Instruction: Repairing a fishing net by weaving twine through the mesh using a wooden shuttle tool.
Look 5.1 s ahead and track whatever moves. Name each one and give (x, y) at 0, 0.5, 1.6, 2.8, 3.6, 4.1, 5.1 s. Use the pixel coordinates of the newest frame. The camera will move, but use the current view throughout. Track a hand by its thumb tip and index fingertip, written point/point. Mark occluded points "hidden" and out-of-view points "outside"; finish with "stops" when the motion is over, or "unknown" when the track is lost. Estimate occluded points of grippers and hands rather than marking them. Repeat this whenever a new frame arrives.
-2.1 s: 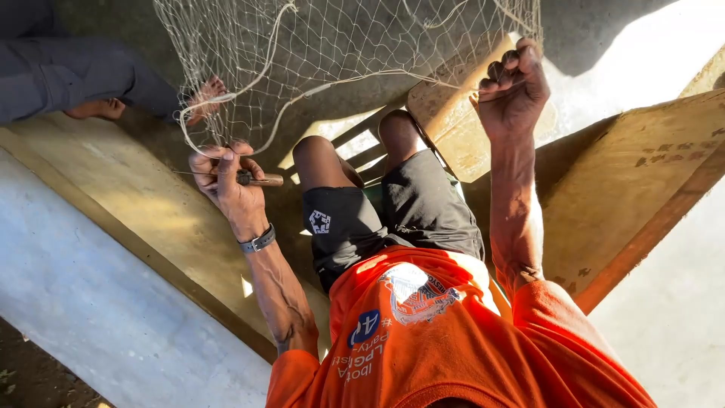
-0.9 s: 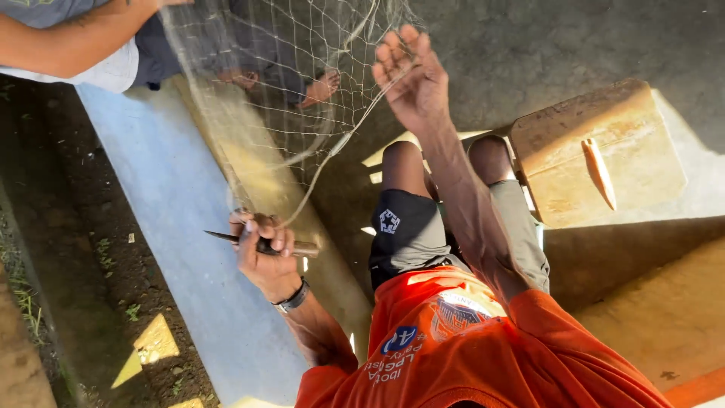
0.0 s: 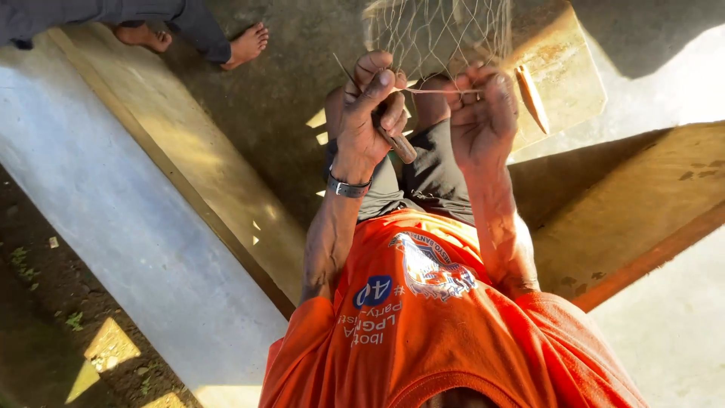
fishing net: (442, 40) (481, 49) (485, 79) (442, 88) (460, 54) (427, 42) (472, 63)
wooden-handled knife: (383, 125) (426, 147) hidden hidden (408, 165) (371, 161) hidden
left hand: (389, 80)/(389, 61) (439, 96)/(440, 85) (430, 161)/(433, 149) (415, 178)/(426, 203) (401, 134)/(436, 104) (360, 128)/(369, 130) (409, 152)/(430, 153)
right hand: (490, 83)/(479, 76) (518, 105)/(519, 79) (509, 142)/(515, 139) (475, 142)/(476, 137) (479, 148)/(489, 141) (484, 107)/(482, 105) (456, 140)/(451, 132)

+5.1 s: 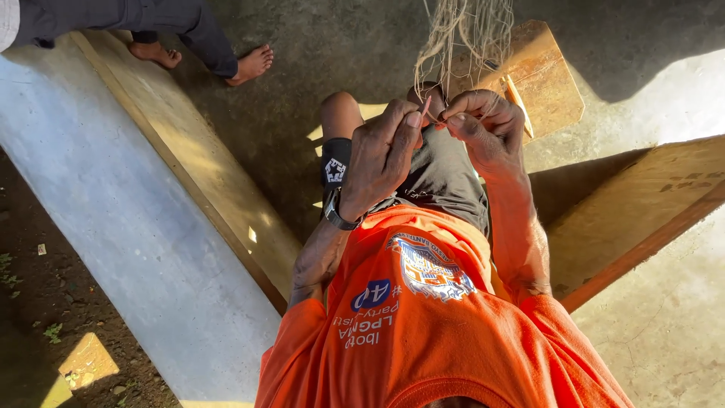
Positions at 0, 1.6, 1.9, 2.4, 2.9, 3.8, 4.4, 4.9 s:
fishing net: (464, 40) hidden (683, 54) (666, 44) (633, 62) (530, 0) outside outside
wooden netting shuttle: (519, 105) (519, 105) (519, 105) (522, 107) (493, 41) (351, 41) (292, 61) (268, 22)
left hand: (409, 114)/(427, 121) (483, 141)/(490, 141) (495, 115)/(500, 118) (515, 108)/(528, 102) (479, 68)/(483, 61) (349, 61)/(372, 48) (303, 75)/(329, 75) (278, 39)/(301, 14)
right hand: (450, 117)/(446, 112) (673, 59)/(638, 69) (692, 69)/(680, 72) (681, 66)/(666, 68) (700, 94)/(679, 74) (603, 25)/(589, 28) (430, 26)/outside (393, 39)/(386, 37)

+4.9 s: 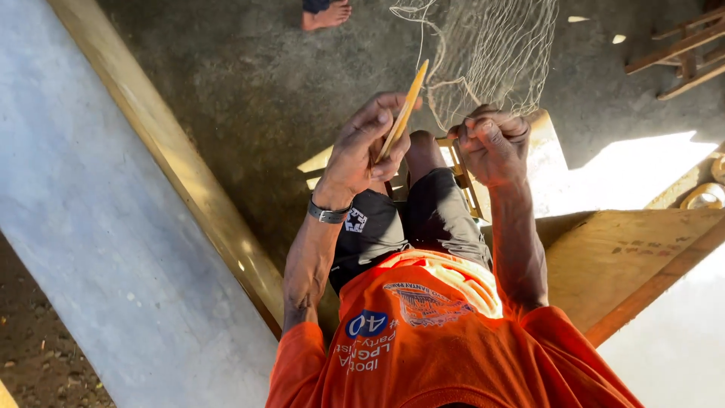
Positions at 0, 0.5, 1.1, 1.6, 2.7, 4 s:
fishing net: (493, 54) (494, 94) (510, 100) (513, 106) (488, 121) (530, 163)
wooden netting shuttle: (403, 111) (489, 66) (503, 80) (504, 136) (445, 182) (519, 232)
left hand: (394, 120)/(414, 99) (462, 72)/(474, 58) (476, 96)/(484, 92) (495, 142)/(495, 142) (452, 183)/(465, 183) (524, 221)/(524, 217)
right hand: (480, 128)/(471, 125) (501, 140)/(496, 145) (507, 143)/(508, 147) (504, 149)/(500, 153) (506, 166)/(492, 165) (504, 215)/(503, 205)

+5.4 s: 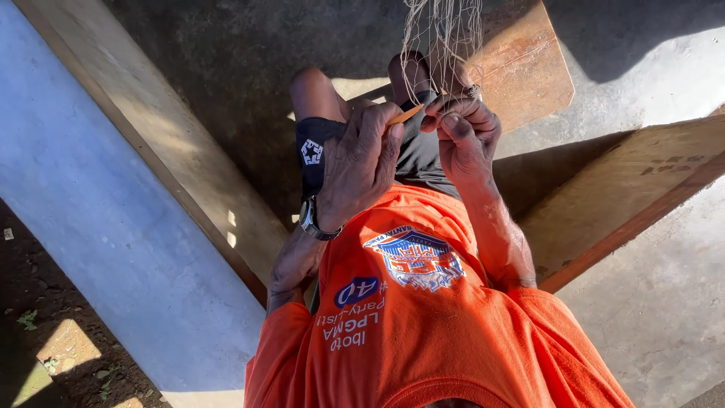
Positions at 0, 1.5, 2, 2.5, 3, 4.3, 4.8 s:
fishing net: (444, 43) (445, 46) (445, 40) (454, 35) (452, 48) (451, 52) (451, 60)
wooden netting shuttle: (399, 118) (426, 169) (391, 177) (374, 197) (403, 154) (378, 186) (385, 185)
left hand: (397, 125)/(403, 105) (430, 176)/(441, 164) (391, 202)/(383, 182) (382, 209)/(391, 202) (410, 153)/(421, 127) (369, 216)/(379, 202) (383, 186)/(392, 164)

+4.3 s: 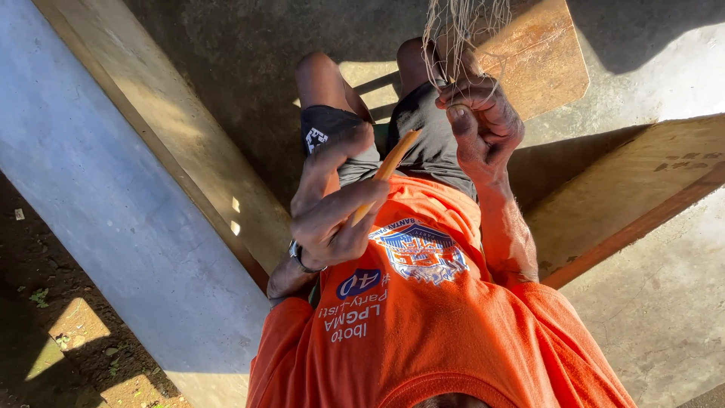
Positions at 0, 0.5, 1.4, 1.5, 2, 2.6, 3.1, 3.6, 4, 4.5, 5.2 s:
fishing net: (464, 36) (464, 45) (485, 36) (485, 36) (463, 33) (477, 38) (491, 41) (488, 23) (462, 22) (480, 32) (467, 30)
wooden netting shuttle: (383, 176) (391, 175) (433, 171) (424, 127) (419, 109) (401, 208) (470, 226) (410, 85) (438, 98) (420, 194) (399, 152)
left hand: (372, 207)/(384, 193) (388, 176)/(398, 153) (436, 181)/(455, 146) (425, 141)/(439, 118) (452, 128)/(460, 106) (421, 244)/(433, 230) (474, 223)/(494, 219) (467, 93)/(473, 77) (472, 122)/(484, 107) (433, 207)/(445, 198) (397, 152)/(411, 140)
right hand: (453, 107)/(445, 108) (457, 109)/(450, 104) (485, 116)/(472, 118) (487, 115)/(473, 119) (463, 127)/(453, 133) (481, 95)/(467, 98) (478, 116)/(483, 102) (500, 109)/(483, 112) (472, 120)/(462, 126) (488, 100)/(469, 98) (494, 88)/(477, 84)

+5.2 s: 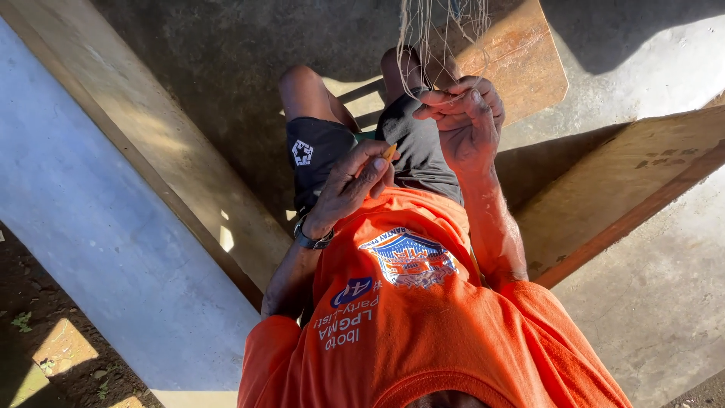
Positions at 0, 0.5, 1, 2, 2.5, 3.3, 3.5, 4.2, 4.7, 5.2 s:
fishing net: (444, 40) (399, 26) (384, 39) (374, 36) (371, 45) (379, 44) (373, 50) (370, 48) (373, 48) (365, 46)
wooden netting shuttle: (383, 161) (347, 111) (333, 97) (314, 93) (311, 98) (316, 104) (318, 106) (326, 105) (337, 111) (338, 112)
left hand: (381, 161)/(395, 148) (377, 98)/(376, 89) (372, 83)/(356, 86) (348, 75)/(336, 76) (347, 82)/(337, 82) (350, 88)/(340, 92) (355, 93)/(346, 92) (369, 104)/(350, 97) (383, 98)/(360, 94) (372, 93)/(355, 92)
right hand: (473, 95)/(457, 92) (455, 82)/(452, 87) (429, 80)/(420, 83) (404, 74)/(409, 77) (414, 77)/(419, 75) (416, 87)/(429, 76) (406, 95)/(422, 71) (389, 96)/(405, 75) (388, 98)/(403, 85) (407, 91)/(400, 86)

